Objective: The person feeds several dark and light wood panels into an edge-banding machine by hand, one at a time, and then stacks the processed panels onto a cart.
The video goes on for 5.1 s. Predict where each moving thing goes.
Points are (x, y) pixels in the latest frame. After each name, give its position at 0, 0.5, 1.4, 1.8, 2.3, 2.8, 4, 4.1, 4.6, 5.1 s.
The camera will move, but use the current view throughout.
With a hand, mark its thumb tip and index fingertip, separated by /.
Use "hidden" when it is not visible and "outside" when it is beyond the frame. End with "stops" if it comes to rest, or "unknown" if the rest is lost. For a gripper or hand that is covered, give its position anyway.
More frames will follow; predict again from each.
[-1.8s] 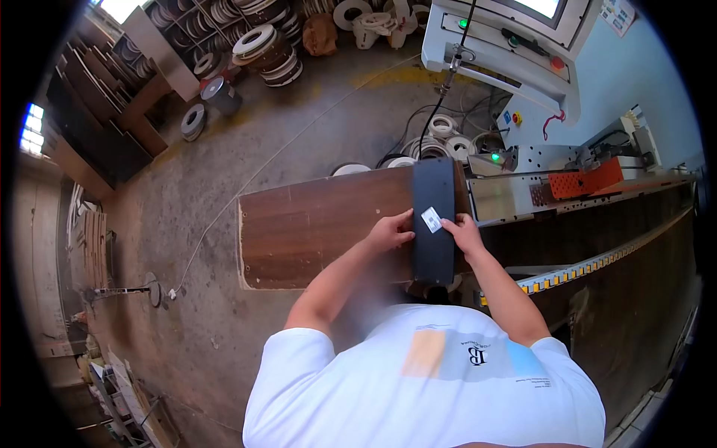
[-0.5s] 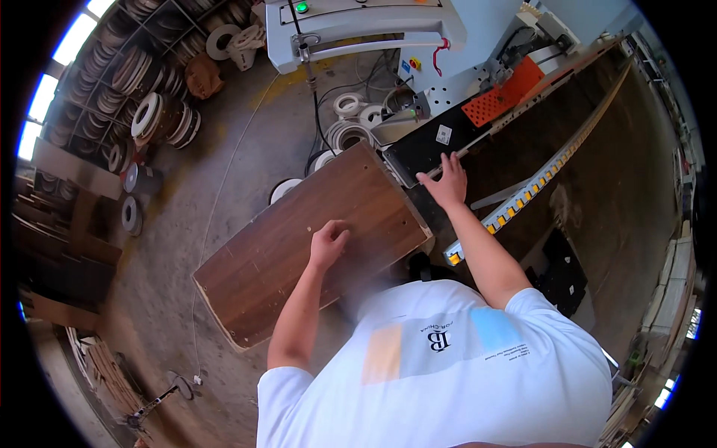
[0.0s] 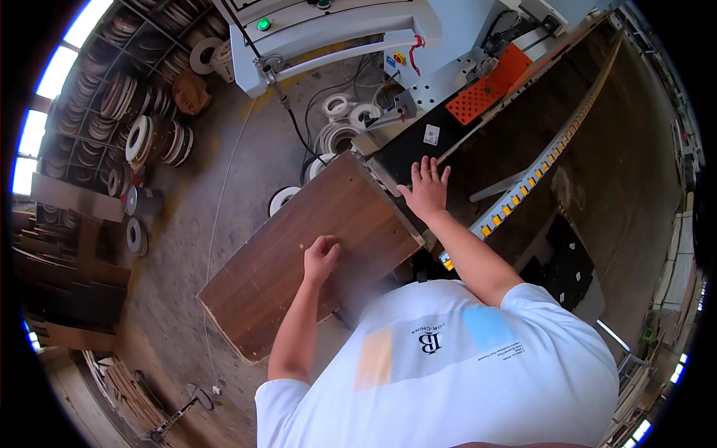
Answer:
narrow black panel with label: (423, 141) (434, 131) (449, 123) hidden hidden hidden hidden hidden hidden hidden
long black panel with label: hidden hidden hidden (545, 312) (545, 312) (545, 312) (553, 318) (556, 317) (558, 308) (565, 343)
left hand: (338, 245)/(337, 240) (336, 246)/(334, 243) (340, 240)/(337, 235) (334, 238)/(334, 238) (449, 267)/(452, 262) (484, 335)/(482, 332) (540, 313)/(536, 312) (544, 314)/(541, 312) (503, 309)/(513, 299) (504, 283)/(520, 281)
right hand: (401, 187)/(418, 162) (424, 166)/(438, 143) (457, 139)/(467, 121) (485, 232)/(486, 228) (450, 354)/(445, 358) (454, 365)/(448, 363) (410, 382)/(400, 379) (422, 382)/(413, 380) (559, 348)/(551, 327) (605, 335)/(615, 322)

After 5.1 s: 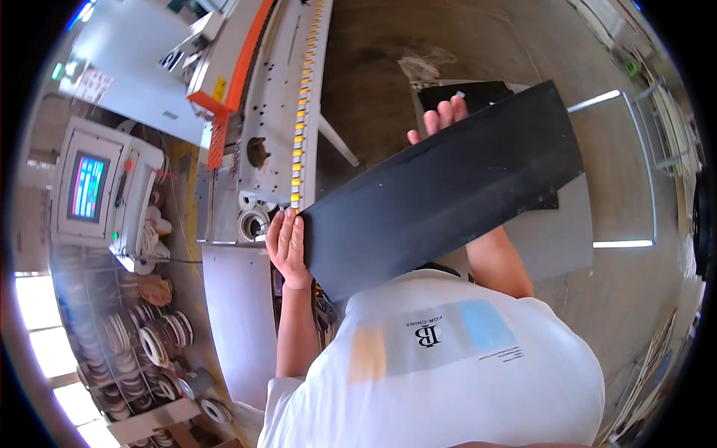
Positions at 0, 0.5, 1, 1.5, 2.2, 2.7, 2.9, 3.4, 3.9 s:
long black panel with label: (443, 193) (347, 187) (261, 197) (234, 203) (236, 172) (238, 143) (241, 118) (241, 118) hidden
left hand: (300, 228)/(298, 215) (250, 225)/(244, 206) (230, 266)/(241, 268) (239, 265)/(237, 270) (253, 192)/(241, 186) (276, 164)/(270, 151) (309, 172)/(294, 155) (294, 184)/(277, 164) (287, 187)/(267, 169)
right hand: (480, 125)/(459, 99) (378, 109)/(351, 90) (294, 174)/(299, 178) (260, 183)/(261, 186) (436, 245)/(436, 249) (435, 262)/(436, 265) (442, 256)/(442, 261) (466, 170)/(467, 179) (476, 194)/(476, 204)

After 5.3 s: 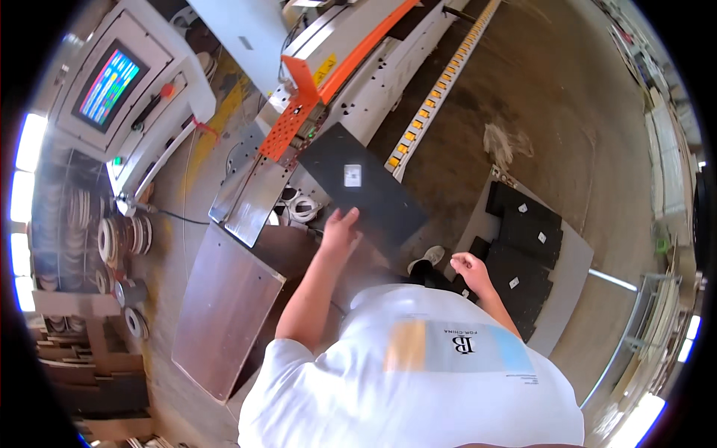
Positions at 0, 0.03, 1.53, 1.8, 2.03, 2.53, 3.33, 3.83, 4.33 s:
short black panel with label: (362, 186) (353, 186) (366, 150) (373, 140) (399, 132) (556, 157) stops
wide black panel with label: (518, 282) (518, 282) (518, 282) (518, 282) (518, 282) (518, 282) (512, 277) (511, 284) (526, 270)
left hand: (358, 209)/(358, 206) (349, 207)/(350, 204) (296, 166)/(297, 165) (303, 155)/(303, 154) (303, 136)/(311, 135) (366, 144)/(345, 139) (357, 155)/(338, 132) (368, 154)/(349, 131) (399, 183)/(392, 159)
right hand: (452, 259)/(452, 256) (453, 261)/(453, 258) (473, 289)/(470, 291) (477, 293)/(475, 295) (475, 294)/(474, 296) (466, 300)/(462, 304) (476, 303)/(466, 313) (476, 304)/(468, 314) (499, 292)/(496, 290)

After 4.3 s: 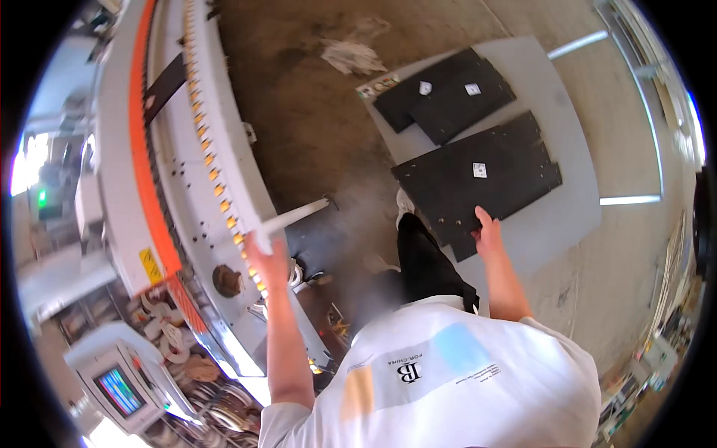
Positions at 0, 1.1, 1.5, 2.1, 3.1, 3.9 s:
wide black panel with label: (476, 174) (250, 336) (246, 330) (220, 288) hidden (172, 166)
oblong black panel with label: (444, 197) (444, 197) (444, 197) (444, 197) (446, 203) (374, 222)
left hand: (280, 239)/(255, 230) (294, 376)/(286, 376) (300, 348)/(273, 340) (271, 314)/(242, 301) (423, 231)/(417, 228) (386, 249)/(378, 247)
right hand: (477, 208)/(475, 204) (268, 317)/(275, 309) (270, 311)/(275, 303) (433, 271)/(436, 268) (459, 229)/(482, 216) (452, 236)/(456, 235)

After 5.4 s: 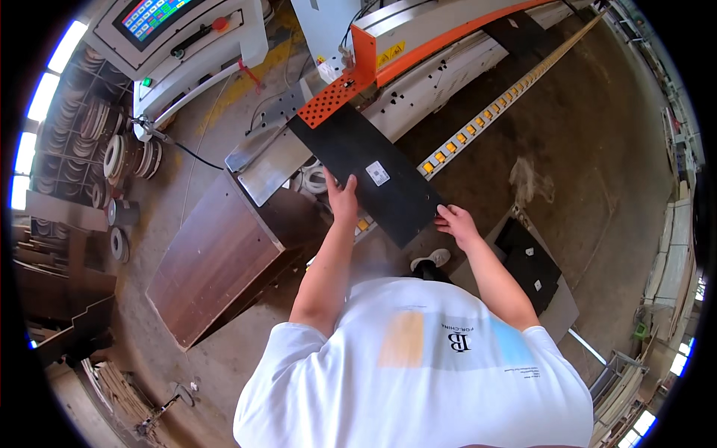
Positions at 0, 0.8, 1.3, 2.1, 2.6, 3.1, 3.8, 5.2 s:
oblong black panel with label: (367, 171) (401, 153) (431, 130) (523, 79) (523, 79) (523, 79) (523, 79) hidden
medium black panel with label: (531, 276) (531, 276) (531, 276) (537, 274) (555, 276) (525, 227) (412, 184) (449, 145)
left hand: (352, 176)/(325, 166) (366, 157)/(338, 149) (387, 124)/(360, 115) (411, 150)/(395, 136) (436, 172)/(437, 151) (502, 235)/(508, 219) (376, 171)/(375, 169) (376, 130)/(352, 123)
right hand: (442, 204)/(438, 210) (467, 275)/(465, 279) (464, 289)/(460, 292) (503, 276)/(495, 278) (511, 293)/(509, 294) (483, 300)/(491, 293) (447, 248)/(450, 252) (459, 294)/(458, 295)

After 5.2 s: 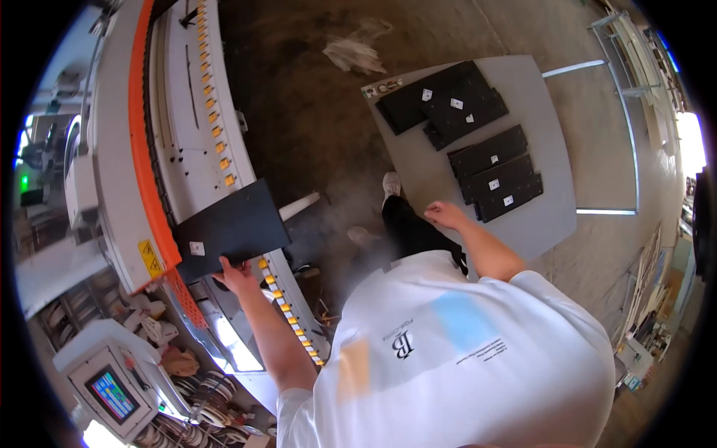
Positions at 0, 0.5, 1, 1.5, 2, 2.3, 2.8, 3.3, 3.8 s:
medium black panel with label: (230, 231) (139, 86) (139, 86) (139, 86) (139, 86) (139, 86) (139, 86) (139, 86) hidden
small black drilled panel with label: (459, 103) (458, 101) (455, 113) (443, 120) (385, 172) (347, 221) (307, 282) (246, 317) (230, 304)
left hand: (222, 256)/(215, 267) (238, 242)/(229, 254) (235, 246)/(227, 261) (243, 240)/(230, 251) (369, 205)/(361, 189) (339, 236)/(332, 232) (315, 274)/(310, 271) (260, 302)/(264, 295) (239, 296)/(242, 288)
right hand: (426, 213)/(429, 210) (444, 145)/(453, 156) (446, 153)/(448, 162) (430, 163)/(429, 166) (407, 222)/(404, 204) (400, 180)/(408, 151) (392, 179)/(393, 161) (428, 227)/(428, 217) (412, 215)/(412, 207)

